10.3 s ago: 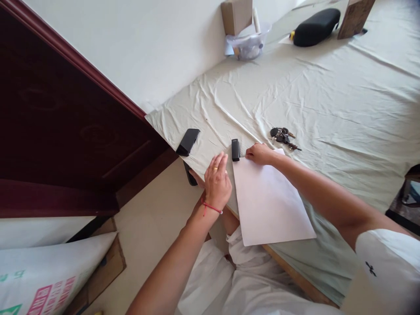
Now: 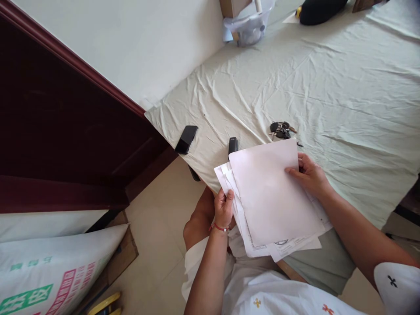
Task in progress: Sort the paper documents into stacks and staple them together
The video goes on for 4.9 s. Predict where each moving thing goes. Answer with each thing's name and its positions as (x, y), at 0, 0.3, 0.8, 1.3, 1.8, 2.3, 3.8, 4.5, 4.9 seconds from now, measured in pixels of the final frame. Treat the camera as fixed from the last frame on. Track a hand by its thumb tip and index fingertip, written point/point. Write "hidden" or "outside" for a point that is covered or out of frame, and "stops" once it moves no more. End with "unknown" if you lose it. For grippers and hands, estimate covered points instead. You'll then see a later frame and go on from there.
stack of printed paper documents: (269, 203) (264, 206) (268, 202) (267, 201) (250, 208) (273, 201) (252, 217) (267, 202) (244, 209)
blank white paper sheet: (274, 191) (282, 182) (305, 185) (337, 188) (293, 188) (281, 182) (292, 170) (319, 179) (285, 185)
left hand: (231, 191)/(234, 186) (231, 189)/(234, 182) (232, 188)/(234, 183) (233, 187)/(235, 185) (238, 187)/(241, 180) (235, 186)/(238, 181) (235, 187)/(240, 182) stops
right hand: (287, 170)/(288, 157) (298, 162)/(297, 157) unknown

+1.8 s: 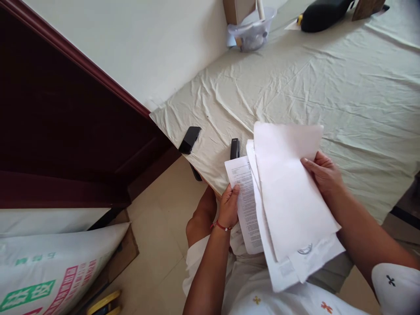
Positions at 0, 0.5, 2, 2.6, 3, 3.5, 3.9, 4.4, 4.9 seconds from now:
stack of printed paper documents: (251, 206) (273, 200) (252, 215) (267, 201) (244, 208) (271, 198) (271, 199) (272, 201) (247, 207)
blank white paper sheet: (292, 187) (280, 182) (291, 170) (317, 179) (284, 184) (274, 187) (274, 190) (278, 194) (283, 178)
left hand: (239, 185)/(242, 180) (236, 185)/(239, 180) (236, 186)/(240, 181) (237, 185)/(242, 181) (235, 185)/(240, 183) (234, 186)/(237, 187) unknown
right hand: (300, 161)/(300, 151) (292, 163)/(293, 161) (307, 156)/(307, 156) (312, 154)/(310, 153) (294, 162)/(293, 161) (289, 167)/(288, 164) (288, 169)/(285, 165) (287, 173)/(284, 166) (302, 159)/(302, 159)

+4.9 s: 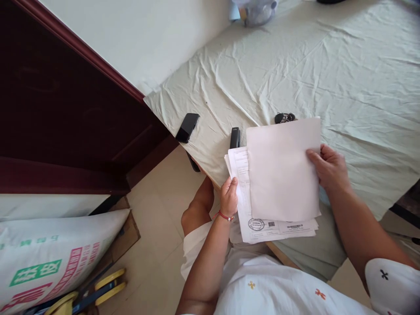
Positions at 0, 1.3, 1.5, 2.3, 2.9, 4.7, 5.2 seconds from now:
stack of printed paper documents: (246, 199) (269, 191) (268, 190) (279, 164) (298, 158) (278, 212) (278, 212)
blank white paper sheet: (284, 171) (270, 189) (268, 188) (279, 164) (298, 158) (278, 212) (278, 212)
left hand: (236, 177)/(240, 172) (237, 177)/(241, 176) (237, 178)/(240, 174) (245, 214)/(228, 172) (261, 205)/(259, 190) (156, 306)/outside outside
right hand: (307, 152)/(306, 152) (284, 164)/(284, 158) (289, 159)/(296, 146) (291, 195)/(295, 181) (310, 200)/(315, 182) (359, 241)/(387, 264) (358, 249)/(383, 273)

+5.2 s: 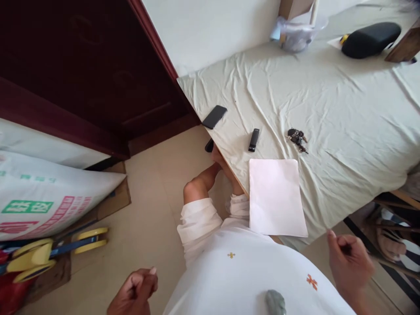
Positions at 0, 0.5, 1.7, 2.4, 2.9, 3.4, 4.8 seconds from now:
left hand: (160, 253)/(145, 278) (256, 202)/(249, 210) (259, 210)/(249, 218) (255, 202)/(247, 214) (259, 206)/(250, 218) (255, 202)/(250, 214) (259, 207)/(250, 217)
right hand: (325, 221)/(335, 236) (292, 162)/(289, 162) (266, 158)/(264, 159) (266, 158)/(263, 160) (265, 158)/(262, 159) (266, 157)/(264, 159) (261, 160)/(258, 161)

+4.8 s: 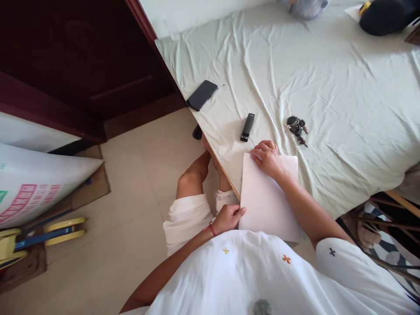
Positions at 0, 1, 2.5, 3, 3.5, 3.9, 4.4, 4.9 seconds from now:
stack of printed paper documents: (269, 196) (272, 202) (271, 198) (269, 199) (270, 197) (269, 195) (277, 161) (272, 172)
blank white paper sheet: (269, 196) (272, 202) (271, 198) (269, 199) (270, 197) (269, 195) (277, 161) (272, 172)
left hand: (247, 208)/(236, 218) (247, 166)/(246, 173) (246, 164)/(248, 170) (246, 164)/(248, 171) (244, 164)/(246, 166) (239, 160)/(242, 157) unknown

